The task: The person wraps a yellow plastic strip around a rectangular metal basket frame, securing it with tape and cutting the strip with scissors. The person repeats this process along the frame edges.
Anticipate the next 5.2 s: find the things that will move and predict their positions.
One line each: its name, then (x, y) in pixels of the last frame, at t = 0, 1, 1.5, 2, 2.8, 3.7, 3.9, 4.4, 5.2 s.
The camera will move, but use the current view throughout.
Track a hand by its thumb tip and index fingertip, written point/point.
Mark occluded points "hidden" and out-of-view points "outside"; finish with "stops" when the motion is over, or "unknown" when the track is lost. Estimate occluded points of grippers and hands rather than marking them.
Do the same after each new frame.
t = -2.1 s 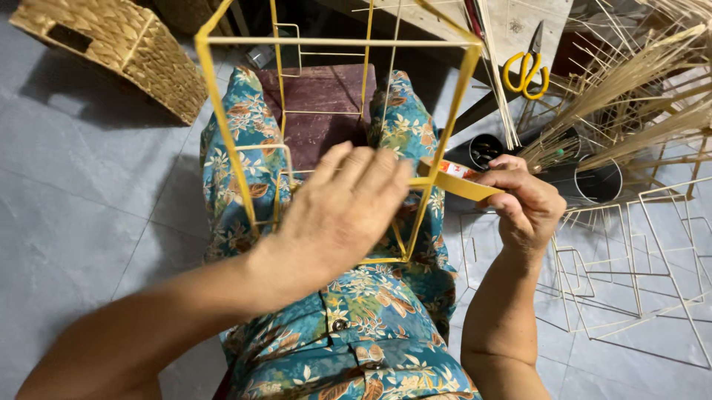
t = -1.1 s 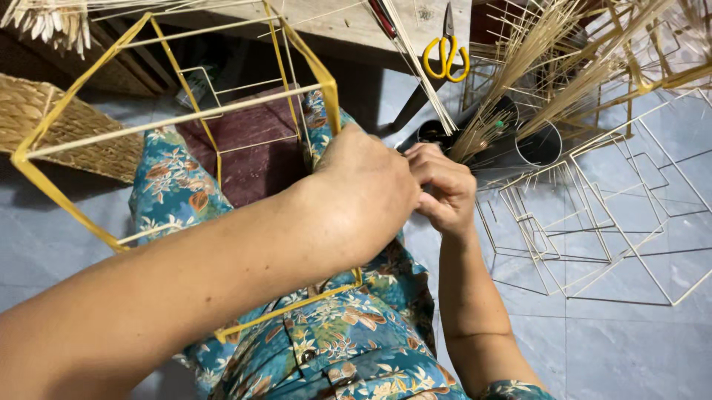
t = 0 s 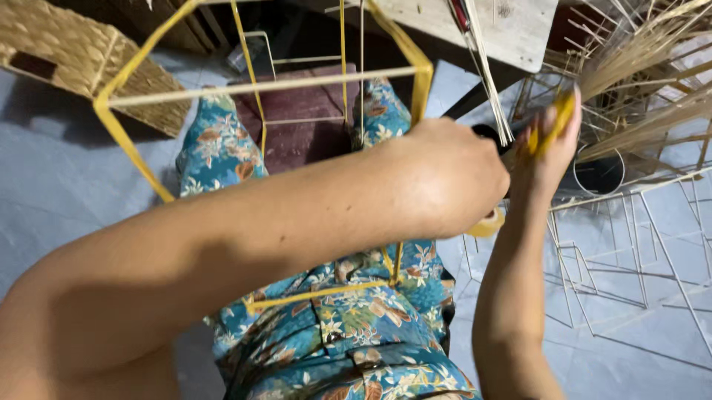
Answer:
rectangular wire basket frame with yellow taped edges: (289, 139) (305, 133) (306, 132) (303, 144) (316, 135) (268, 99) (290, 100) (280, 116) (278, 123)
roll of yellow tape: (485, 221) (485, 208) (688, 61) outside (92, 138) (134, 151) (200, 166) (184, 188) (318, 235)
yellow-handled scissors: (550, 124) (430, 258) (461, 229) (442, 214) (485, 48) (424, 112) (417, 143) (489, 166) (398, 237)
left hand: (469, 213)/(461, 202) (453, 191)/(462, 177) (609, 95)/(636, 88) (9, 130)/outside (155, 196)/(141, 173) (187, 176)/(179, 162) (236, 187)/(228, 176) (215, 257)/(209, 228) (257, 227)/(242, 216)
right hand: (553, 97)/(580, 72) (406, 278)/(409, 226) (430, 229)/(442, 214) (407, 207)/(423, 194) (501, 35)/(450, 32) (380, 143)/(390, 109) (387, 158)/(395, 130) (453, 184)/(467, 155) (367, 257)/(373, 226)

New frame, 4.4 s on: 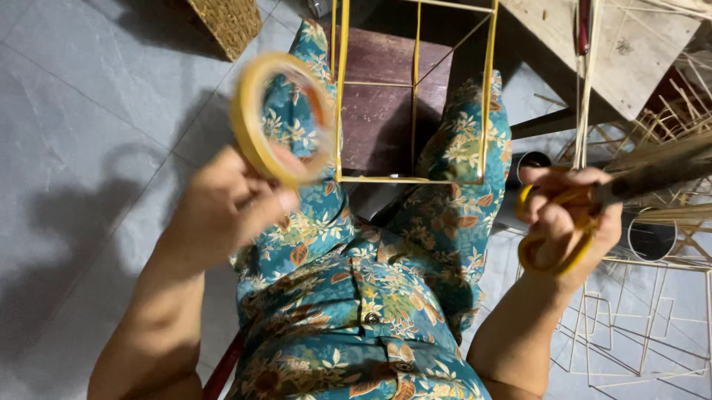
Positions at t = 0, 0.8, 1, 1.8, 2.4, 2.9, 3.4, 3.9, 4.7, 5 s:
roll of yellow tape: (284, 119) (390, 211) (398, 207) (510, 217) (508, 184) (498, 182) (492, 173) (489, 164) (483, 160) (484, 161)
yellow-handled scissors: (595, 200) (467, 239) (469, 235) (566, 237) (546, 195) (512, 182) (507, 195) (493, 194) (480, 194) (486, 194)
left hand: (290, 198)/(293, 168) (332, 182)/(326, 167) (334, 169)/(325, 156) (336, 184)/(332, 171) (339, 175)/(340, 160) (357, 189)/(363, 172) (401, 183)/(420, 159) (455, 179)/(461, 173) (392, 188)/(367, 187) (363, 195)/(349, 172)
right hand: (551, 206)/(572, 181) (427, 247)/(445, 220) (427, 243)/(447, 215) (530, 248)/(543, 215) (519, 204)/(540, 180) (493, 199)/(521, 175) (484, 196)/(514, 183) (471, 196)/(500, 180) (460, 193)/(488, 176) (465, 193)/(492, 178)

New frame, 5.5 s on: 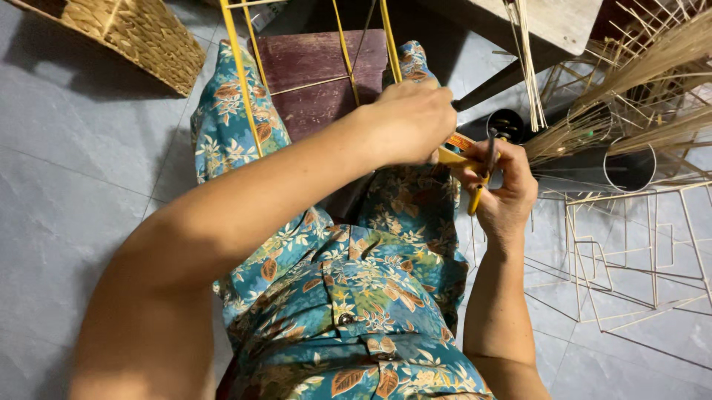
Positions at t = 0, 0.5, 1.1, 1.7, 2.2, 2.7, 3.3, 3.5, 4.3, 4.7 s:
rectangular wire basket frame with yellow taped edges: (323, 72) (318, 76) (319, 72) (322, 77) (317, 60) (330, 68) (337, 105) (326, 122) (348, 75) (343, 88)
roll of yellow tape: (456, 150) (469, 134) (478, 141) (325, 75) outside outside (182, 15) (214, 35) (237, 101) (201, 107)
yellow-handled scissors: (486, 169) (480, 235) (445, 214) (475, 184) (437, 146) (438, 202) (560, 117) outside (506, 159) (514, 148)
left hand: (432, 157)/(431, 129) (432, 138)/(447, 136) (446, 133)/(455, 134) (383, 14)/outside (162, 23)/(147, 6) outside (214, 90)/(212, 80) (246, 122)/(240, 95) (275, 118)/(260, 102) (236, 141)/(223, 126)
right hand: (456, 166)/(482, 149) (450, 235)/(475, 196) (420, 217)/(426, 194) (445, 178)/(465, 160) (408, 152)/(421, 130) (416, 196)/(425, 175) (542, 110)/(536, 84) outside (462, 151)/(492, 128) (482, 156)/(501, 115)

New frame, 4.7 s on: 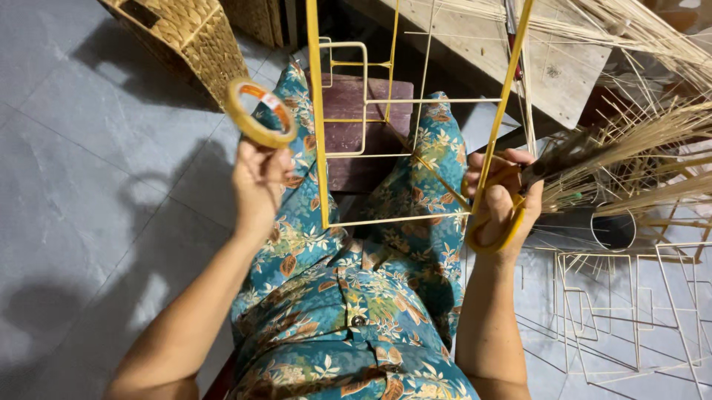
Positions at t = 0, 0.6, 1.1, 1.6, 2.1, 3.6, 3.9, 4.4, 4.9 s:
rectangular wire basket frame with yellow taped edges: (400, 106) (400, 118) (400, 118) (400, 118) (406, 120) (391, 121) (387, 120) (387, 120) (404, 100)
roll of yellow tape: (261, 112) (294, 285) (388, 286) (392, 256) (402, 248) (491, 189) (478, 190) (471, 189) (469, 194)
yellow-handled scissors: (521, 183) (542, 262) (462, 298) (466, 277) (469, 261) (524, 215) (522, 216) (519, 212) (510, 218)
left hand: (283, 146)/(275, 131) (246, 347)/(255, 313) (328, 258)/(325, 242) (319, 222)/(308, 215) (334, 234)/(324, 220) (325, 223)/(322, 209) (354, 230)/(359, 209) (361, 218)/(381, 190) (457, 226)/(453, 217)
right hand: (494, 186)/(511, 156) (516, 262)/(521, 231) (424, 311)/(439, 276) (429, 286)/(440, 255) (431, 270)/(446, 245) (489, 215)/(522, 193) (487, 209)/(511, 192) (481, 209)/(507, 194) (488, 207)/(500, 196)

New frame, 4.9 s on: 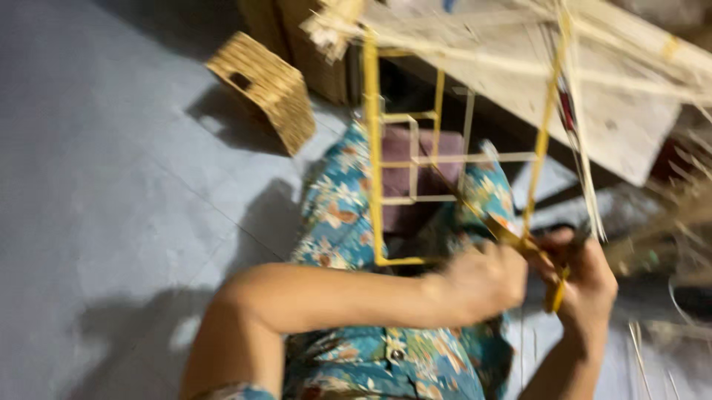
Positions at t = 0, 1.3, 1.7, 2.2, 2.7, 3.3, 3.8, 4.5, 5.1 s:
rectangular wire basket frame with yellow taped edges: (451, 150) (427, 153) (419, 159) (415, 164) (419, 159) (431, 166) (430, 171) (445, 167) (451, 173)
roll of yellow tape: (517, 242) hidden (555, 270) (566, 271) (569, 269) (515, 185) (441, 67) (414, 139) (444, 183)
yellow-handled scissors: (563, 270) (574, 268) (609, 317) (509, 339) (515, 321) (569, 300) (525, 282) (501, 277) (563, 285)
left hand: (502, 273)/(498, 263) (537, 265)/(539, 254) (542, 252)/(547, 242) (543, 250)/(547, 245) (543, 251)/(547, 245) (656, 134)/(655, 128) (437, 150)/(420, 128) (404, 193)/(397, 177) (419, 238)/(418, 225)
right hand: (538, 256)/(551, 246) (540, 268)/(574, 241) (563, 307)/(608, 279) (485, 342)/(493, 315) (487, 314)/(494, 289) (526, 288)/(558, 270) (497, 281)/(513, 257) (484, 269)/(493, 255) (533, 271)/(548, 246)

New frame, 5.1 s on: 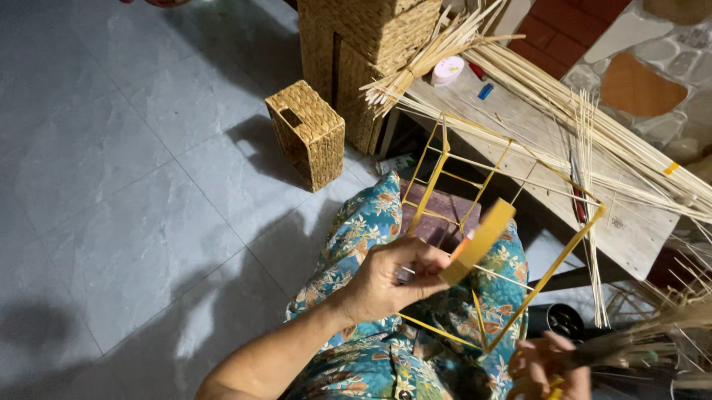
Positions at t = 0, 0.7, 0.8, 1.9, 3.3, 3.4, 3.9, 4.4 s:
rectangular wire basket frame with yellow taped edges: (484, 233) (484, 233) (484, 233) (487, 232) (470, 234) stops
roll of yellow tape: (478, 241) (492, 382) (486, 370) (489, 302) (542, 313) stops
yellow-handled scissors: (567, 367) outside outside (581, 353) (605, 351) stops
left hand: (447, 287)/(449, 275) (429, 353)/(447, 337) (427, 326)/(439, 311) (437, 265)/(435, 248) (437, 254)/(447, 228) (434, 259)/(445, 230) (448, 267)/(466, 253) (474, 295)/(497, 274)
right hand: (539, 347)/(556, 325) outside/(541, 392) outside/(543, 385) (540, 354)/(555, 327) (566, 346)/(587, 329) (564, 345)/(585, 331) (559, 343)/(583, 330) (557, 342)/(589, 324)

